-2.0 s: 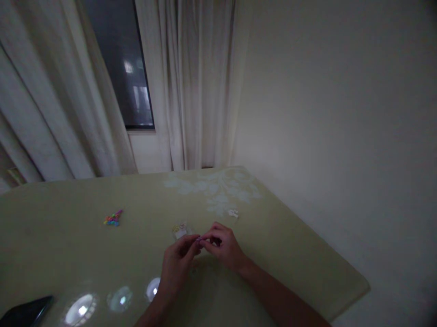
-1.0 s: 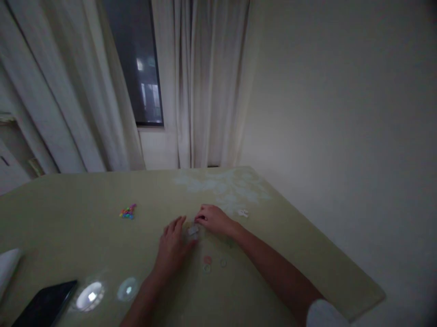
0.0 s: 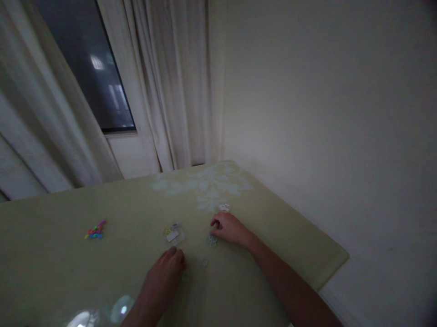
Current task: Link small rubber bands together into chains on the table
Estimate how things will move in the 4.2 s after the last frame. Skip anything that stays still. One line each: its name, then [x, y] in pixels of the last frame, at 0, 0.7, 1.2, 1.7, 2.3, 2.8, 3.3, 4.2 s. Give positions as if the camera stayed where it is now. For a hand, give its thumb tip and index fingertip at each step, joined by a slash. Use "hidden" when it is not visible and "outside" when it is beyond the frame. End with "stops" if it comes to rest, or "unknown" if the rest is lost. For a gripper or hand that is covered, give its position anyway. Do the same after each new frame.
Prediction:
small pink rubber bands: hidden hidden [188, 243] [172, 233] [167, 230] [174, 223] [175, 226] [175, 226]
pale blue rubber band: [205, 263] [205, 263] [205, 263] [205, 263] [205, 263] [205, 263] [202, 258] [197, 250]
left hand: [179, 262]/[184, 267] [181, 257]/[180, 263] [188, 245]/[187, 244] [173, 234]/[172, 233] [166, 232]/[168, 231] [169, 222]/[173, 221] [196, 262]/[201, 263] [200, 245]/[191, 250]
right hand: [212, 233]/[212, 227] [211, 226]/[211, 226] [188, 245]/[188, 242] [193, 239]/[191, 236] [201, 225]/[198, 224] [205, 218]/[203, 218] [210, 247]/[207, 235] [213, 240]/[210, 240]

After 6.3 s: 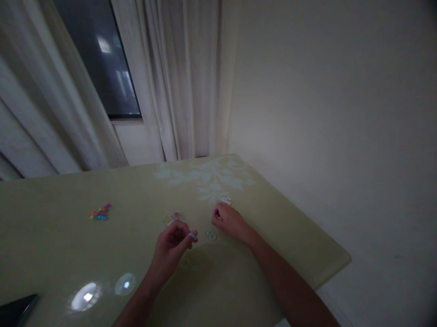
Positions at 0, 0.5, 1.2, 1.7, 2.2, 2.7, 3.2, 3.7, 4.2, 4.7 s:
bunch of pale blue-green rubber bands: [210, 235] [195, 236] [192, 231] [192, 231] [189, 230] [188, 229] [188, 228] [188, 228] [194, 234] [193, 233]
left hand: [196, 232]/[188, 239] [197, 234]/[197, 232] [193, 231]/[193, 230] [194, 230]/[193, 228] [191, 228]/[189, 226] [192, 225]/[188, 228] [191, 226]/[187, 228] [192, 225]/[189, 228] [195, 234]/[197, 231] [192, 233]/[194, 231]
right hand: [213, 219]/[214, 220] [196, 234]/[199, 233] [194, 231]/[197, 230] [195, 230]/[196, 230] [207, 224]/[207, 222] [211, 232]/[208, 231] [210, 230]/[207, 229] [209, 233]/[206, 232] [204, 231]/[206, 231] [196, 228]/[196, 230]

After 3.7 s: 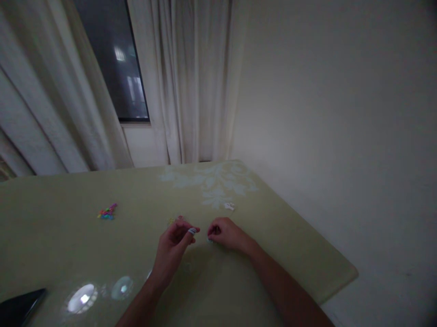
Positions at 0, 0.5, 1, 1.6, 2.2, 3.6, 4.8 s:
bunch of pale blue-green rubber bands: [192, 232] [197, 238] [197, 236] [184, 227] [167, 223] hidden hidden
left hand: [195, 229]/[192, 231] [198, 237]/[200, 235] [195, 237]/[197, 234] [189, 228]/[187, 224] [167, 223]/[170, 221] [169, 233]/[177, 232] [167, 228]/[176, 226]
right hand: [211, 238]/[208, 237] [206, 235]/[209, 236] [199, 231]/[199, 234] [202, 225]/[205, 227] [205, 224]/[208, 226] [218, 244]/[217, 241] [190, 274]/[190, 267]

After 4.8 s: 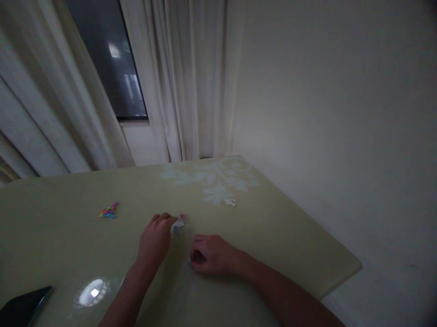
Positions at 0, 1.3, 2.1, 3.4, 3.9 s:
clear plastic compartment box: [180, 224] [192, 229] [195, 235] [202, 237] [203, 234]
small pink rubber bands: [182, 217] [194, 223] hidden hidden hidden
bunch of pale blue-green rubber bands: hidden [191, 236] hidden [204, 242] [202, 240]
left hand: [169, 224]/[178, 223] [188, 242]/[188, 219] [197, 247]/[199, 220] [198, 248]/[204, 224] [196, 246]/[202, 223]
right hand: [193, 269]/[193, 262] [195, 267]/[194, 261] [200, 244]/[200, 240] [208, 229]/[211, 230] [210, 236]/[210, 235]

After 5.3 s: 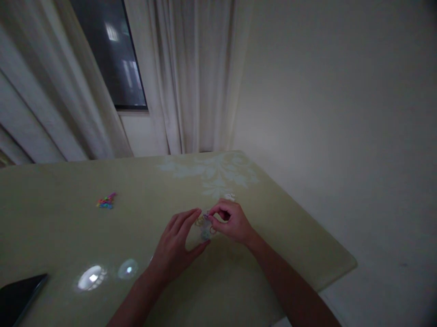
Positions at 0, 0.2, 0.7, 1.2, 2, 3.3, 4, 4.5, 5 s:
clear plastic compartment box: [206, 226] [206, 227] [206, 226] [202, 223] [201, 230] [198, 231] [201, 233] stops
clear lid with white label: [229, 196] [229, 196] [229, 196] [229, 196] [228, 200] [206, 227] stops
left hand: [202, 236]/[201, 211] [203, 237]/[202, 212] [202, 237]/[199, 214] [201, 232]/[196, 209] [198, 239]/[196, 214] [199, 238]/[201, 221] [196, 242]/[200, 223] stops
right hand: [209, 218]/[209, 217] [210, 218]/[210, 218] [215, 221]/[215, 221] [214, 226]/[213, 227] [222, 208]/[224, 194] [206, 243]/[198, 223] [210, 243]/[200, 229] [210, 242]/[201, 229] [211, 242]/[204, 226]

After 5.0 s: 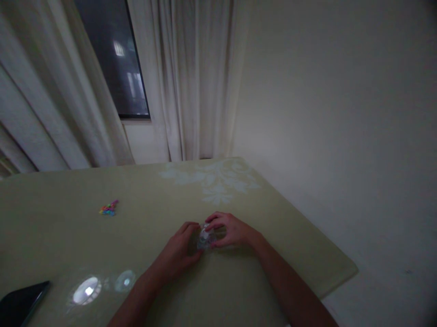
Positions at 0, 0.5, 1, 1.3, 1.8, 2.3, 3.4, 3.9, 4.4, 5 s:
clear plastic compartment box: [204, 239] [205, 238] [208, 226] [234, 199] [235, 198] [235, 198] [231, 201] [216, 209] [214, 215] [204, 238]
clear lid with white label: [208, 232] [208, 232] [208, 222] [235, 197] [236, 196] [236, 196] [232, 198] [217, 207] [215, 211] [206, 235]
left hand: [198, 251]/[204, 230] [198, 250]/[205, 229] [193, 238]/[202, 228] [201, 239]/[197, 246] [202, 257]/[216, 252] [205, 260]/[216, 240] [208, 255]/[212, 235] [210, 254]/[213, 230] [208, 254]/[211, 229] [200, 248]/[198, 228]
right hand: [212, 249]/[204, 233] [212, 250]/[205, 232] [209, 235]/[207, 221] [232, 203]/[233, 195] [184, 270]/[181, 246] [187, 259]/[182, 231] [229, 207]/[228, 196] [215, 221]/[213, 209] [214, 222]/[211, 208] [206, 254]/[199, 227]

